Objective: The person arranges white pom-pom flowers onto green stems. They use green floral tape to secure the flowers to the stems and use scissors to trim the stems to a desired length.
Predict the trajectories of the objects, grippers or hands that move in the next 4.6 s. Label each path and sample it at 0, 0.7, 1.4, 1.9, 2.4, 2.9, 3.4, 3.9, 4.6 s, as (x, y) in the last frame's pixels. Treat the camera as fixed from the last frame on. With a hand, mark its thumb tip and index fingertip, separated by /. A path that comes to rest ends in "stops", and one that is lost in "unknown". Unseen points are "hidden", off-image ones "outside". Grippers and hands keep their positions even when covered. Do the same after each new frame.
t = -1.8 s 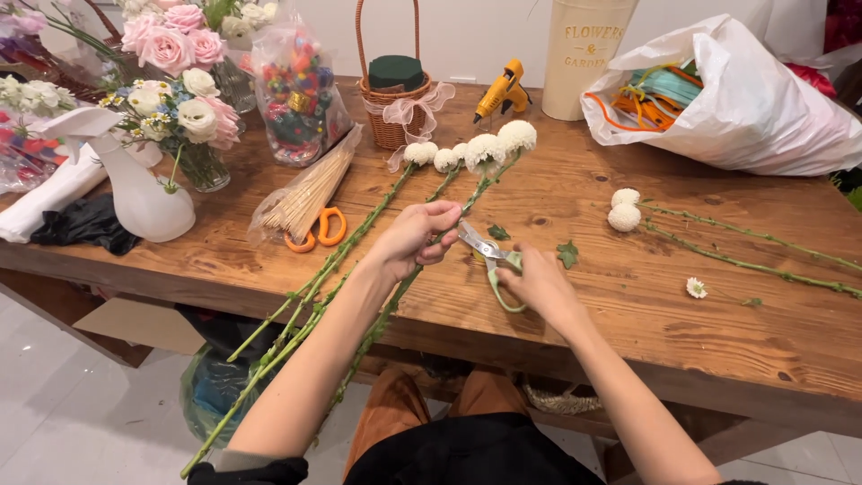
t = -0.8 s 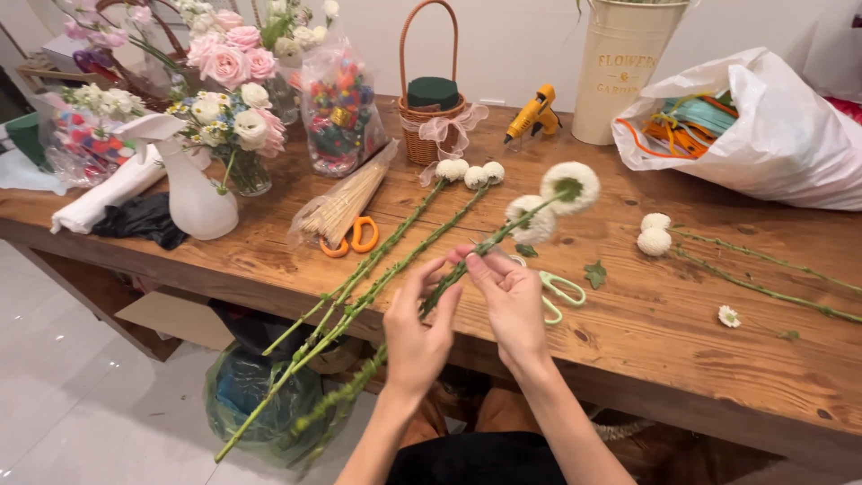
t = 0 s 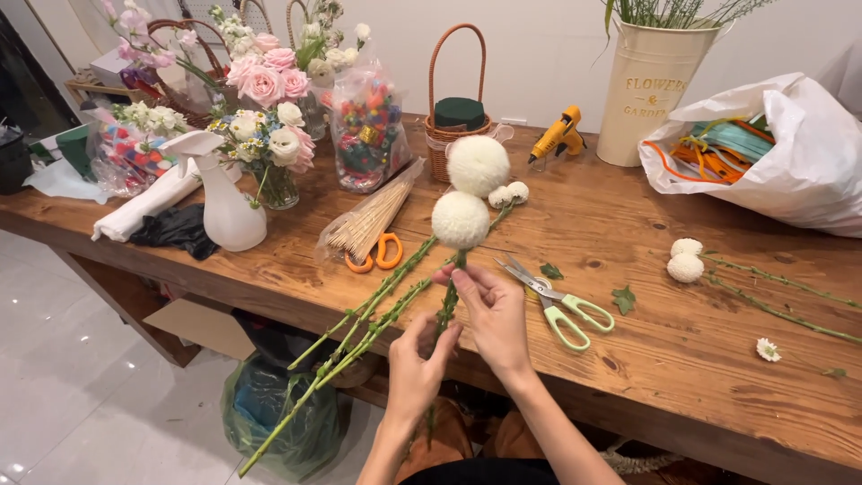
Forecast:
pair of white pom-pom flowers: (470, 193) (465, 199) (555, 179) (538, 195) stops
pair of white pom-pom flowers: (686, 260) (686, 260) (686, 260) (686, 260) (684, 261) (848, 177) outside (829, 323) outside
left hand: (457, 327)/(458, 330) (419, 315)/(411, 338) (481, 262)/(476, 255) (488, 243)/(482, 240) (505, 237)/(496, 225) (606, 235)/(613, 233) outside outside outside
right hand: (454, 273)/(441, 269) (435, 261)/(423, 260) (527, 259)/(528, 249) (625, 329)/(616, 316) (732, 294)/(747, 263) outside outside (859, 400)/(853, 382) outside

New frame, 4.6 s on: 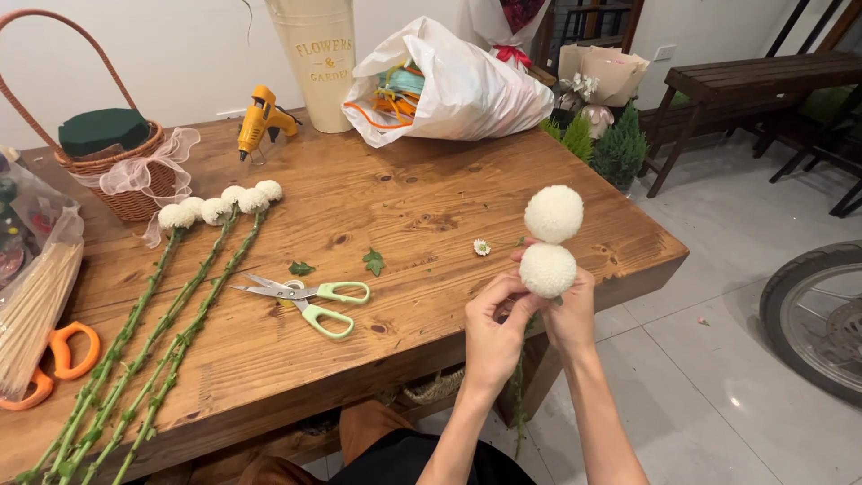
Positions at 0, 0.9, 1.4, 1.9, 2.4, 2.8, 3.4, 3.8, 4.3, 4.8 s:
pair of white pom-pom flowers: (551, 242) (549, 247) (542, 250) (533, 253) (529, 253) (519, 248) (522, 252) (539, 251) (522, 257) (487, 247)
left hand: (543, 287)/(544, 289) (532, 283)/(539, 292) (525, 284)/(530, 286) (524, 284)/(529, 286) (515, 282)/(520, 287) (510, 280)/(514, 287) (508, 282)/(509, 290) (523, 291)/(527, 291) (511, 287)/(514, 290) (456, 239)/(458, 228)
right hand: (532, 261)/(526, 246) (535, 274)/(527, 252) (520, 274)/(513, 253) (526, 286)/(525, 268) (517, 281)/(514, 271) (523, 281)/(514, 272) (519, 280)/(514, 266) (529, 272)/(528, 247) (519, 280)/(517, 261) (514, 298)/(507, 274)

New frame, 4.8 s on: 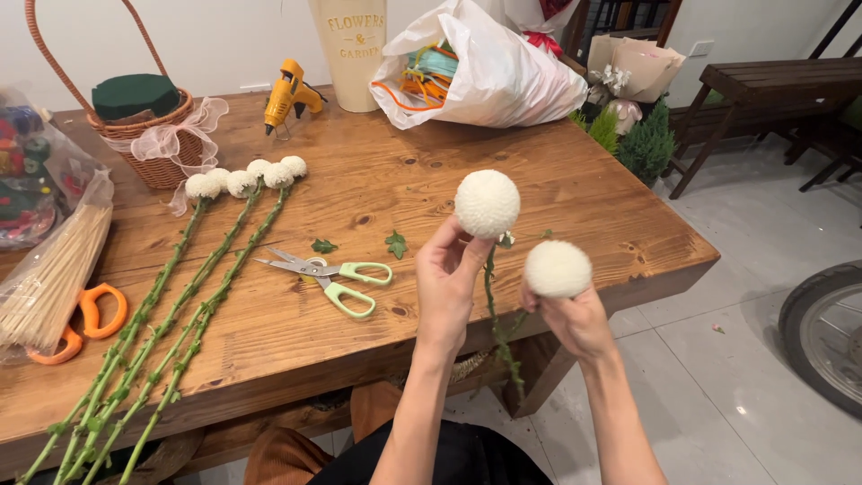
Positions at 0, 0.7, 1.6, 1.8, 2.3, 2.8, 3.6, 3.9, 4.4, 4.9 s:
pair of white pom-pom flowers: (520, 236) (533, 249) (523, 243) (531, 248) (529, 251) (530, 248) (519, 259) (528, 242) stops
left hand: (494, 224)/(496, 213) (515, 244)/(520, 244) (508, 237)/(509, 234) (520, 245)/(518, 241) (516, 247)/(518, 246) (514, 286)/(519, 254) (509, 280)/(512, 285) (505, 273)/(517, 244) (516, 248)/(523, 251) (519, 249)/(532, 252)
right hand: (543, 290)/(537, 264) (512, 289)/(529, 247) (513, 285)/(521, 250) (516, 283)/(524, 250) (507, 280)/(506, 266) (510, 284)/(502, 276) (516, 293)/(513, 263) (525, 285)/(504, 287) (537, 282)/(507, 267) (528, 277)/(509, 282)

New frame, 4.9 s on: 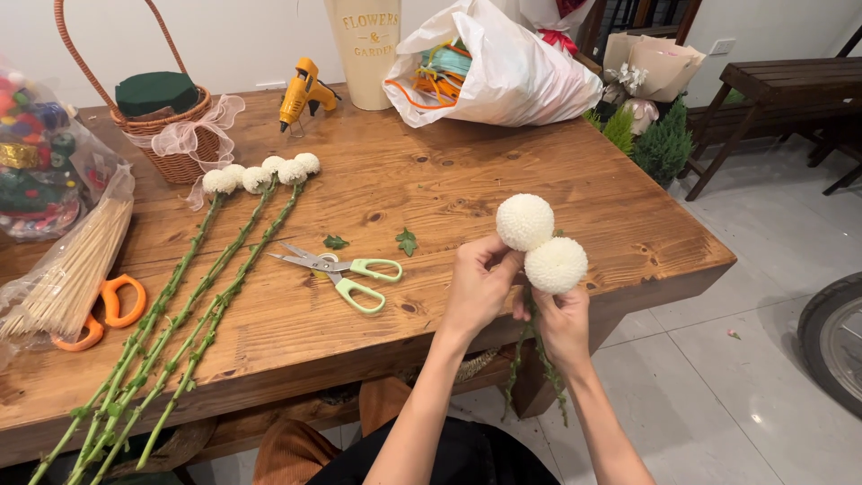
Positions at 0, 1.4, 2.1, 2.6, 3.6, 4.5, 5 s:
pair of white pom-pom flowers: (540, 244) (584, 282) (589, 277) (568, 259) (504, 218) (525, 193) (514, 188)
small yellow-green tape roll: (326, 265) (326, 265) (326, 265) (326, 265) (350, 253) (497, 286) (504, 282)
left hand: (528, 250)/(541, 252) (548, 304)/(568, 277) (359, 264)/(362, 248) (307, 260)/(313, 243) (368, 264)/(349, 243) (488, 299)/(491, 291) (489, 296)/(498, 281)
right hand: (537, 277)/(518, 282) (565, 306)/(558, 294) (590, 298)/(582, 283) (567, 288)/(562, 278) (513, 261)/(506, 269) (524, 251)/(512, 241) (524, 251)/(508, 244)

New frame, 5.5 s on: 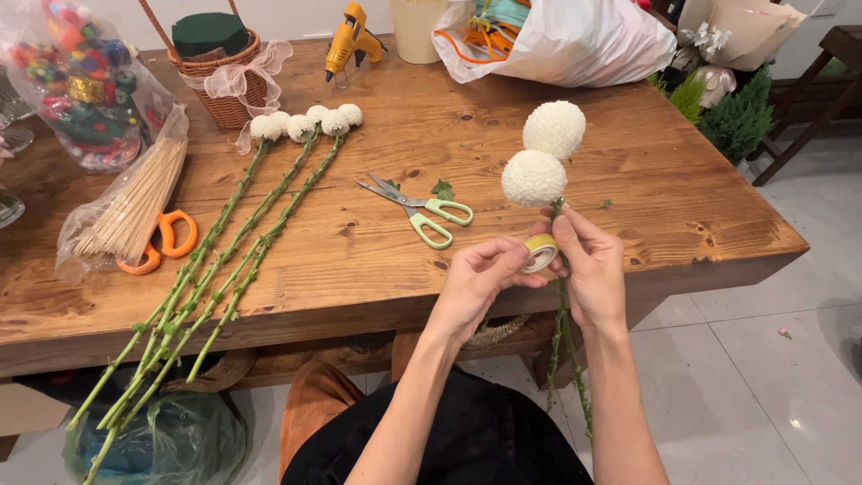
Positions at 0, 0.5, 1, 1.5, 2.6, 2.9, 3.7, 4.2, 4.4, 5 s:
pair of white pom-pom flowers: (544, 154) (503, 187) (538, 167) (559, 157) (545, 155) (536, 157) (538, 159) (550, 157) (562, 150) (577, 151)
small yellow-green tape roll: (537, 253) (535, 248) (543, 246) (546, 250) (552, 248) (549, 249) (549, 249) (554, 253) (557, 248) (581, 252)
left hand: (529, 250)/(538, 255) (535, 251)/(536, 255) (531, 255)/(537, 248) (537, 265)/(545, 246) (554, 258)/(556, 246) (549, 258)/(554, 244) (539, 257)/(546, 243) (544, 257)/(554, 242) (559, 258)/(557, 224) (564, 259)/(567, 274)
right hand: (560, 219)/(546, 207) (548, 229)/(545, 208) (563, 221)/(556, 198) (570, 220)/(557, 204) (566, 217)/(556, 199) (562, 220)/(555, 203) (562, 219)/(553, 202) (569, 217)/(559, 201) (577, 215)/(567, 198) (588, 214)/(576, 199)

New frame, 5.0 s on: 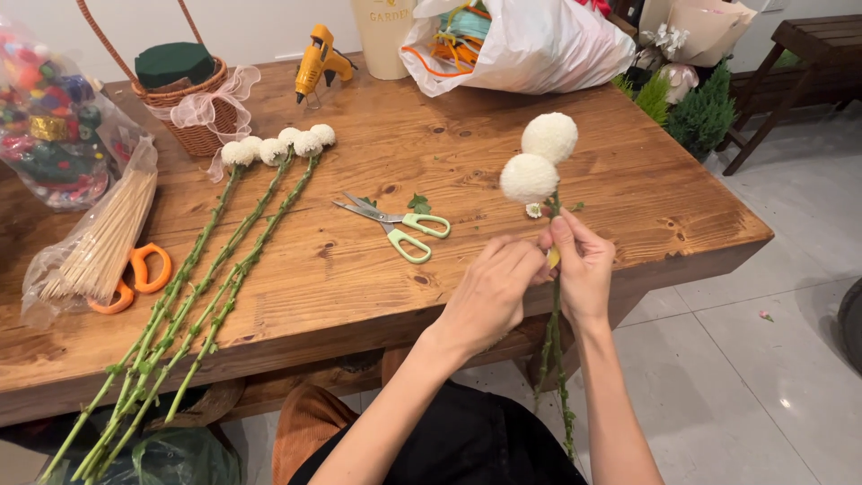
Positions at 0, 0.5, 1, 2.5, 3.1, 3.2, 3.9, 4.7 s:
pair of white pom-pom flowers: (540, 158) (569, 150) (551, 155) (612, 196) (576, 169) (576, 168) (560, 184) (558, 193)
small yellow-green tape roll: (552, 256) (512, 236) (531, 208) (550, 253) hidden hidden hidden hidden
left hand: (534, 264)/(538, 278) (513, 214)/(512, 218) (526, 212)/(528, 203) (587, 258)/(584, 260) (576, 222)/(566, 235) (577, 223)/(567, 236) (589, 240)/(563, 214) (540, 222)/(548, 221)
right hand: (556, 218)/(544, 204) (566, 218)/(548, 204) (556, 220)/(540, 205) (579, 239)/(576, 228) (580, 229)/(569, 214) (579, 230)/(568, 215) (578, 235)/(559, 226) (571, 233)/(557, 225)

